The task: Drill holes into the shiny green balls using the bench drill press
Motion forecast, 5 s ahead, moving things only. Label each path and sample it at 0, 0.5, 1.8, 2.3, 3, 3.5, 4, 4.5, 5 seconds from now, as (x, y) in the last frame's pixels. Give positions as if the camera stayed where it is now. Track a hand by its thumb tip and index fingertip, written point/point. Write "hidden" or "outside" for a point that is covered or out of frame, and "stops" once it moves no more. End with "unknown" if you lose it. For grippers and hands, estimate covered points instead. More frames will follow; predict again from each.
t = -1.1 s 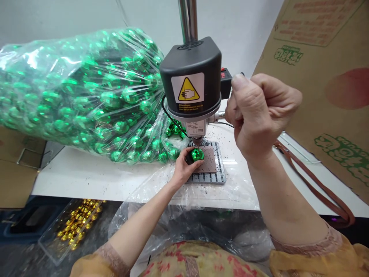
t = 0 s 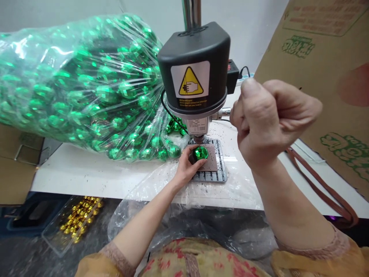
shiny green ball: (201, 154) (201, 154) (200, 153) (212, 219) hidden hidden hidden hidden hidden
shiny green ball: hidden hidden hidden hidden hidden (177, 134) (185, 154) (193, 151) (199, 152)
drill press feed lever: (234, 115) (231, 120) (234, 112) (237, 106) (233, 105) (234, 102) (234, 104) (238, 106) (238, 106)
left hand: (207, 158)/(199, 147) (207, 159)/(199, 146) (207, 158)/(199, 147) (213, 233)/(221, 225) (186, 135)/(187, 128) (180, 139)/(176, 127) (185, 153)/(183, 144) (197, 154)/(193, 143) (204, 158)/(198, 146)
right hand: (242, 84)/(252, 131) (244, 111)/(252, 148) (239, 84)/(247, 127) (246, 40)/(256, 88) (246, 47)/(251, 94) (244, 47)/(251, 98) (245, 49)/(254, 96) (245, 44)/(256, 100) (247, 40)/(257, 98)

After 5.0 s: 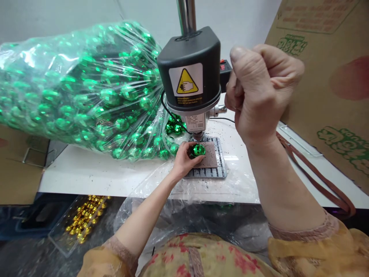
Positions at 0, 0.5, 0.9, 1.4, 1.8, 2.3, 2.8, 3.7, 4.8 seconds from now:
shiny green ball: (198, 150) (200, 151) (201, 150) (201, 151) (201, 151) (201, 151) (200, 180) hidden hidden
drill press feed lever: (229, 102) (228, 108) (225, 114) (225, 115) (226, 116) (226, 113) (229, 101) (226, 101) (230, 104)
left hand: (204, 155)/(198, 144) (207, 156)/(199, 143) (207, 156)/(200, 143) (207, 156)/(200, 143) (207, 156)/(200, 144) (207, 156)/(199, 143) (206, 190)/(208, 178) (184, 129)/(184, 122) (198, 148)/(193, 141)
right hand: (233, 44)/(246, 94) (233, 64)/(242, 109) (234, 101)/(244, 136) (230, 114)/(246, 141) (229, 123)/(243, 147) (229, 110)/(244, 140) (228, 47)/(246, 93) (230, 55)/(238, 98) (233, 41)/(244, 98)

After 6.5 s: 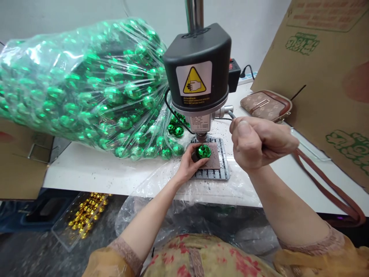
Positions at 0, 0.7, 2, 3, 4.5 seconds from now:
drill press feed lever: (233, 118) (237, 104) (237, 101) (240, 101) (231, 116)
left hand: (210, 158)/(202, 145) (210, 156)/(201, 145) (185, 126)/(183, 124) (201, 151)/(195, 142) (209, 158)/(202, 145)
right hand: (237, 123)/(248, 149) (233, 54)/(249, 99) (239, 43)/(251, 94) (239, 35)/(254, 93) (241, 111)/(251, 142)

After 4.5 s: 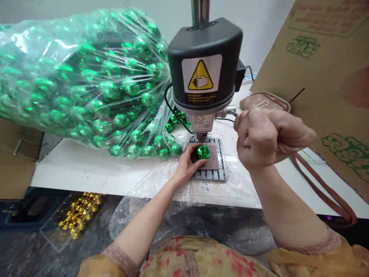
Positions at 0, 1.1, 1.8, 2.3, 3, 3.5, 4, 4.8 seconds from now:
shiny green ball: (203, 152) (203, 152) (210, 217) hidden hidden hidden hidden hidden
shiny green ball: hidden hidden hidden hidden (174, 130) (188, 148) (196, 148) (202, 152)
drill press feed lever: (236, 116) (237, 119) (241, 101) (240, 102) (243, 100) (243, 102) (246, 103) (246, 105)
left hand: (208, 159)/(202, 145) (208, 158)/(202, 146) (209, 231)/(221, 227) (181, 125)/(179, 121) (179, 137)/(178, 128) (189, 147)/(183, 140) (201, 153)/(190, 144) (208, 156)/(199, 145)
right hand: (249, 111)/(256, 144) (238, 129)/(253, 153) (249, 45)/(262, 95) (256, 50)/(260, 100) (259, 49)/(262, 102) (258, 41)/(261, 100) (289, 18)/(261, 98) (273, 21)/(262, 102)

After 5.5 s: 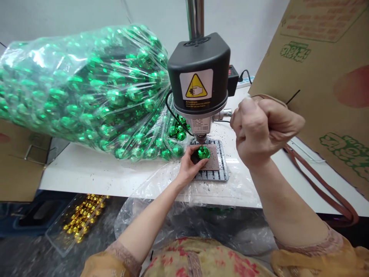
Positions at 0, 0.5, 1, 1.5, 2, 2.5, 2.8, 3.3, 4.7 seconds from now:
shiny green ball: (203, 153) (203, 153) (203, 153) (202, 153) (213, 216) hidden hidden hidden hidden
shiny green ball: hidden hidden hidden hidden hidden hidden (177, 133) (190, 150) (202, 153)
drill press feed lever: (232, 117) (231, 119) (232, 120) (233, 113) (234, 108) (233, 107) (234, 107) (235, 110) (233, 116)
left hand: (209, 158)/(200, 147) (209, 158)/(201, 147) (208, 158)/(201, 147) (207, 157)/(199, 148) (218, 227)/(221, 219) (184, 139)/(188, 134) (183, 139)/(181, 128) (190, 148)/(188, 141) (208, 159)/(201, 146)
right hand: (242, 100)/(247, 137) (240, 115)/(250, 144) (232, 129)/(250, 151) (239, 83)/(247, 122) (241, 58)/(252, 108) (243, 67)/(251, 111) (244, 64)/(250, 111) (247, 67)/(250, 111) (241, 104)/(251, 137)

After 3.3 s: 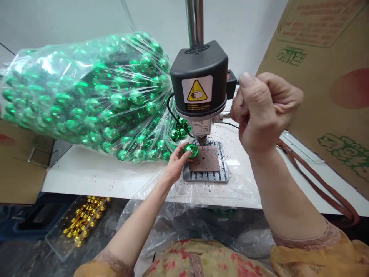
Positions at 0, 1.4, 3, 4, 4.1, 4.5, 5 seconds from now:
shiny green ball: (191, 152) (203, 154) (204, 154) (208, 224) hidden hidden hidden
drill press feed lever: (234, 112) (232, 118) (231, 120) (237, 98) (238, 100) (236, 96) (233, 88)
left hand: (191, 149)/(189, 143) (208, 160)/(202, 148) (210, 160)/(202, 148) (206, 236)/(217, 237) (202, 228)/(208, 215) (194, 242)/(195, 240) outside
right hand: (243, 73)/(248, 113) (240, 107)/(250, 137) (236, 114)/(248, 142) (239, 50)/(251, 68) (240, 50)/(249, 67) (236, 36)/(237, 62) (231, 42)/(225, 45)

